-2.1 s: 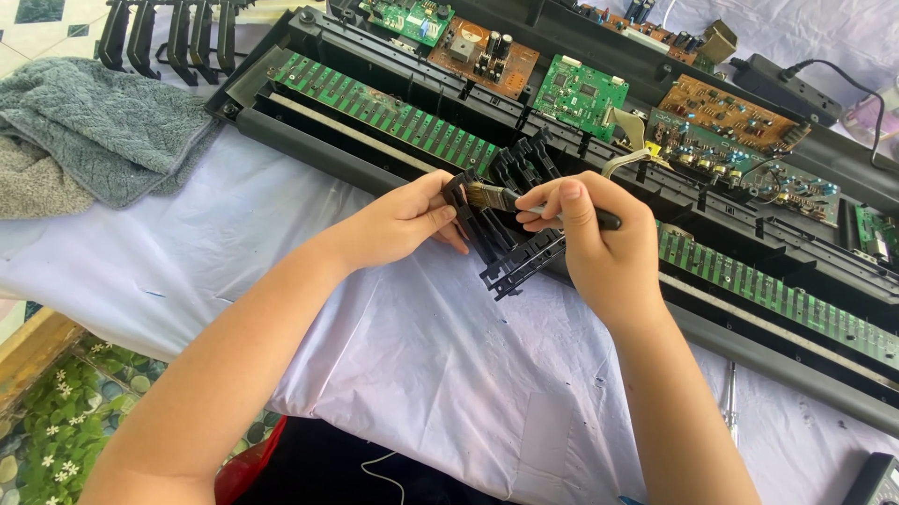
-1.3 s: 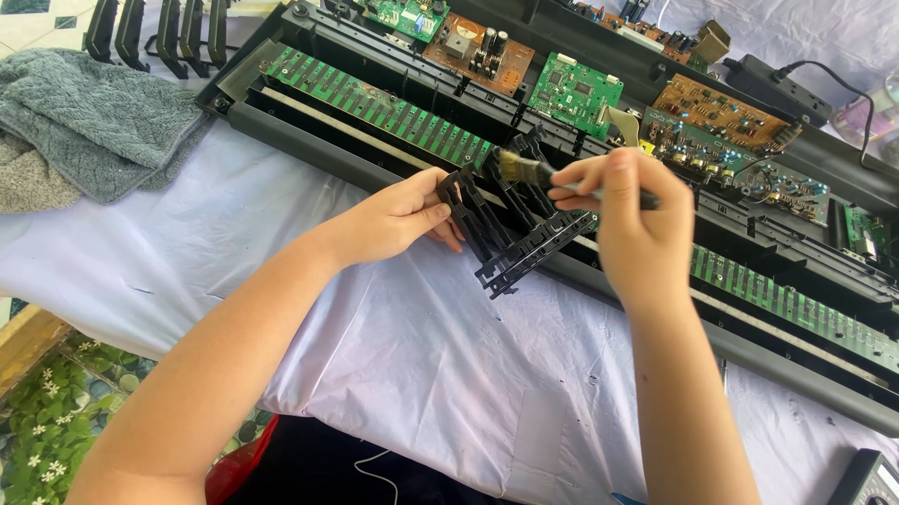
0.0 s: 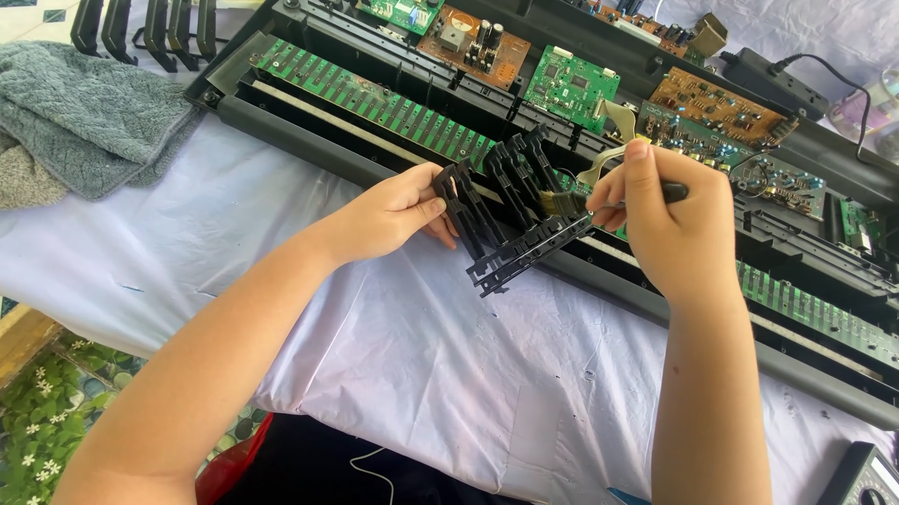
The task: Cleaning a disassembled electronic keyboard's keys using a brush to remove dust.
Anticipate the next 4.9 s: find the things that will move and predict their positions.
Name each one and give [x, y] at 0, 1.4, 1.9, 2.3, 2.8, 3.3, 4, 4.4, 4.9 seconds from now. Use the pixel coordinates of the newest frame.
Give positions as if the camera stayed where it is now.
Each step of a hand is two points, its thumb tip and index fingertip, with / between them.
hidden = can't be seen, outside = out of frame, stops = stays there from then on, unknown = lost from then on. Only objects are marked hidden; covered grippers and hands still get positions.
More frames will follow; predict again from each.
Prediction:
paintbrush with grey-black handle: [612, 201] [606, 172] [575, 158] [627, 178] [599, 171] [566, 192] [529, 207] [521, 213] [557, 238]
right hand: [638, 142]/[613, 208] [634, 139]/[601, 189] [613, 144]/[579, 181] [679, 122]/[635, 188] [644, 135]/[601, 186] [627, 158]/[582, 206] [555, 194]/[533, 214] [566, 195]/[539, 234] [579, 172]/[572, 242]

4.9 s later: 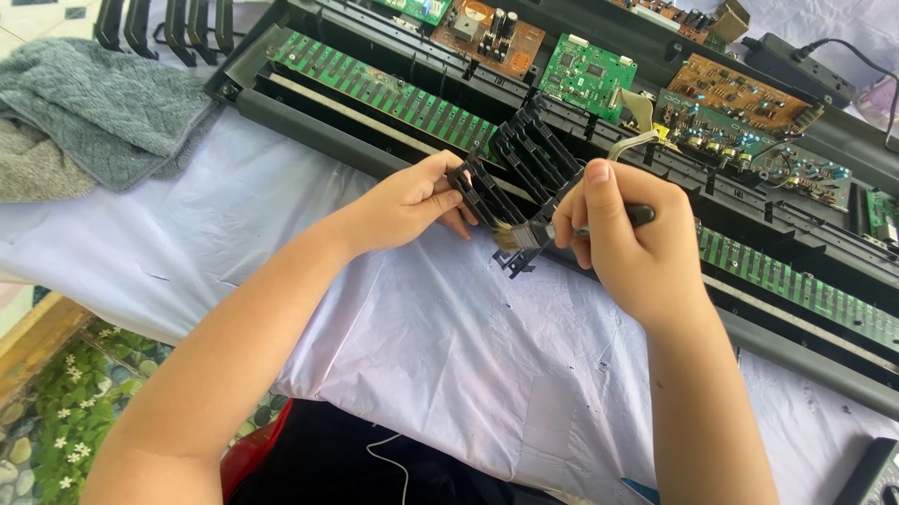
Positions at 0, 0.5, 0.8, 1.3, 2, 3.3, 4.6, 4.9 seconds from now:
black five-key plastic cluster: [521, 187] [527, 185] [504, 202] [479, 249] [497, 266] stops
paintbrush with grey-black handle: [573, 229] [611, 185] [637, 184] [655, 256] [540, 317] [570, 312] [541, 329] [570, 322]
left hand: [463, 191]/[471, 193] [469, 187]/[467, 183] [462, 194]/[454, 180] [447, 192]/[473, 189] [477, 202]/[468, 202] stops
right hand: [596, 162]/[588, 233] [624, 152]/[589, 209] [647, 162]/[612, 205] [706, 286]/[649, 285] [553, 371]/[535, 359] [593, 340]/[573, 372] [586, 349]/[548, 371] [606, 320]/[583, 364]

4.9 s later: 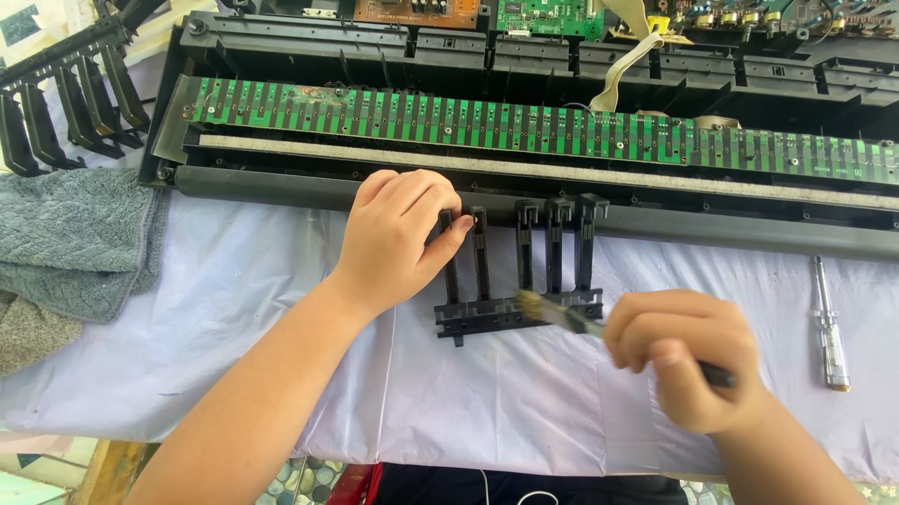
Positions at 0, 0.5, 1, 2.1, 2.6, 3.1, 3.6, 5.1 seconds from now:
black five-key plastic cluster: [517, 272] [515, 271] [515, 271] [517, 270] [515, 247] [534, 262] [550, 280] [513, 236]
paintbrush with grey-black handle: [620, 338] [604, 296] [616, 300] [633, 289] [707, 251] [710, 251] [727, 256] [663, 269]
left hand: [464, 211]/[453, 217] [462, 211]/[452, 217] [462, 211]/[452, 217] [461, 212]/[452, 216] [454, 248]/[435, 245] [502, 305]/[479, 240] [511, 317]/[520, 302] [429, 211]/[488, 187]
right hand: [666, 342]/[648, 375] [654, 331]/[627, 352] [680, 353]/[640, 359] [681, 392]/[637, 351] [888, 387]/[744, 323] outside/[780, 295] outside/[817, 279] [769, 287]/[694, 313]

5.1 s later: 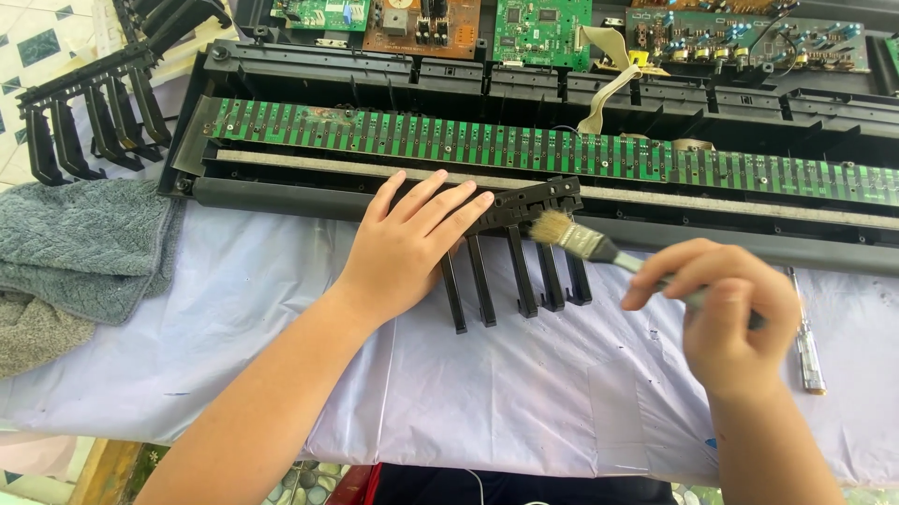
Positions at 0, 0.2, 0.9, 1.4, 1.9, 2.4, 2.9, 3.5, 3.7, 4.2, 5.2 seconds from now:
black five-key plastic cluster: [508, 245] [507, 245] [508, 246] [515, 242] [517, 245] [514, 241] [513, 241] [518, 245] [515, 245] [519, 247] [530, 252]
paintbrush with grey-black handle: [642, 269] [657, 312] [581, 291] [572, 309] [576, 338] [576, 303] [581, 281] [550, 262] [630, 224] [634, 222] [634, 233]
left hand: [431, 222]/[485, 199] [431, 222]/[485, 198] [431, 226]/[485, 195] [445, 225]/[484, 194] [443, 228]/[489, 194] [441, 227]/[484, 190] [442, 236]/[445, 177] [429, 246]/[445, 218] [429, 237]/[443, 218] [432, 238]/[446, 222] [444, 238]/[454, 228]
right hand: [731, 281]/[672, 311] [780, 346]/[685, 330] [609, 351]/[593, 336] [566, 397]/[583, 366] [573, 392]/[578, 368] [568, 396]/[590, 353] [594, 321]/[591, 300] [609, 287]/[591, 264] [670, 253]/[657, 231] [668, 251]/[657, 233] [657, 264]/[645, 244]

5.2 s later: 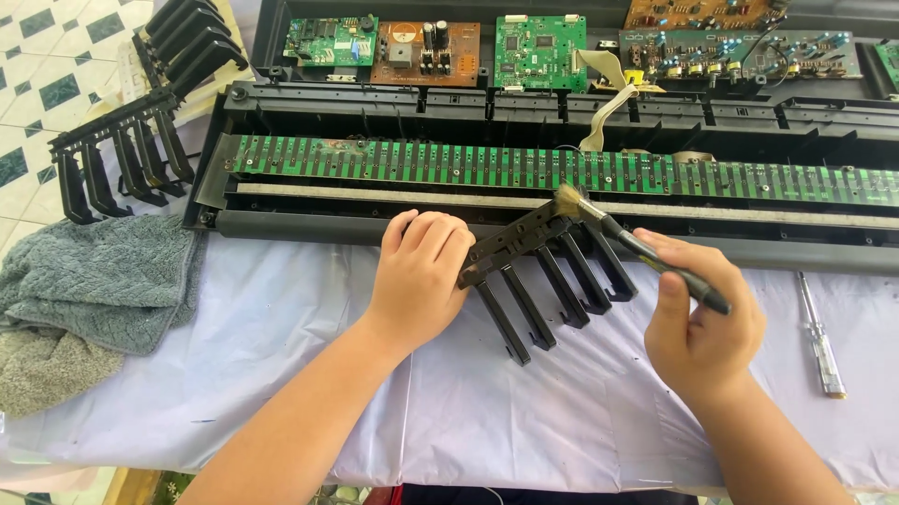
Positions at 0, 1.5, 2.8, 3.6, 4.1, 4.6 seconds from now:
paintbrush with grey-black handle: [641, 248] [592, 286] [659, 286] [689, 311] [662, 286] [684, 312]
right hand: [666, 277]/[653, 257] [615, 327]/[603, 306] [698, 297]/[682, 294] [732, 344]/[671, 321] [712, 339]/[653, 319] [740, 333]/[678, 320]

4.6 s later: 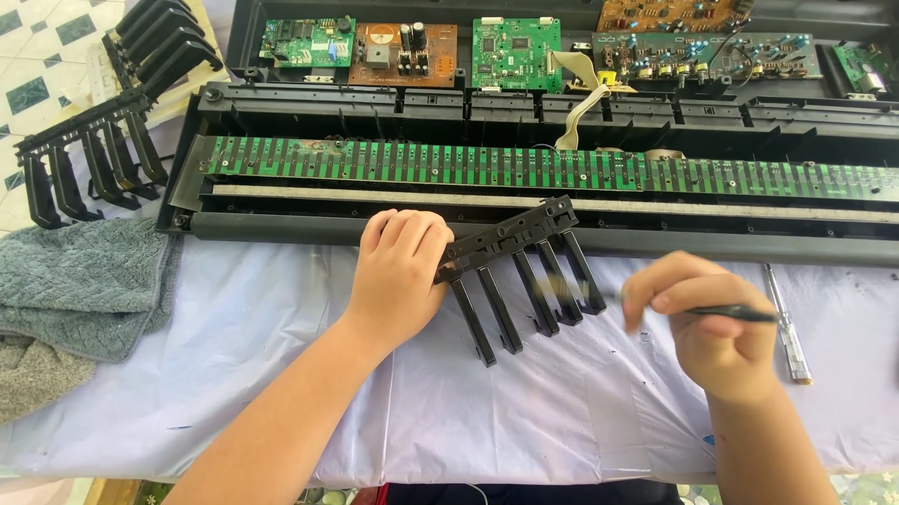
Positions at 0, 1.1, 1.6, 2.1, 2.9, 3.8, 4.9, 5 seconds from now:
paintbrush with grey-black handle: [655, 302] [573, 305] [588, 298] [593, 333] [611, 355] [589, 347] [638, 233] [645, 224]
right hand: [706, 320]/[650, 310] [590, 330]/[580, 334] [604, 336]/[591, 329] [618, 379]/[587, 347] [624, 380]/[602, 341] [628, 376]/[583, 372] [743, 227]/[684, 206] [748, 218]/[693, 196]

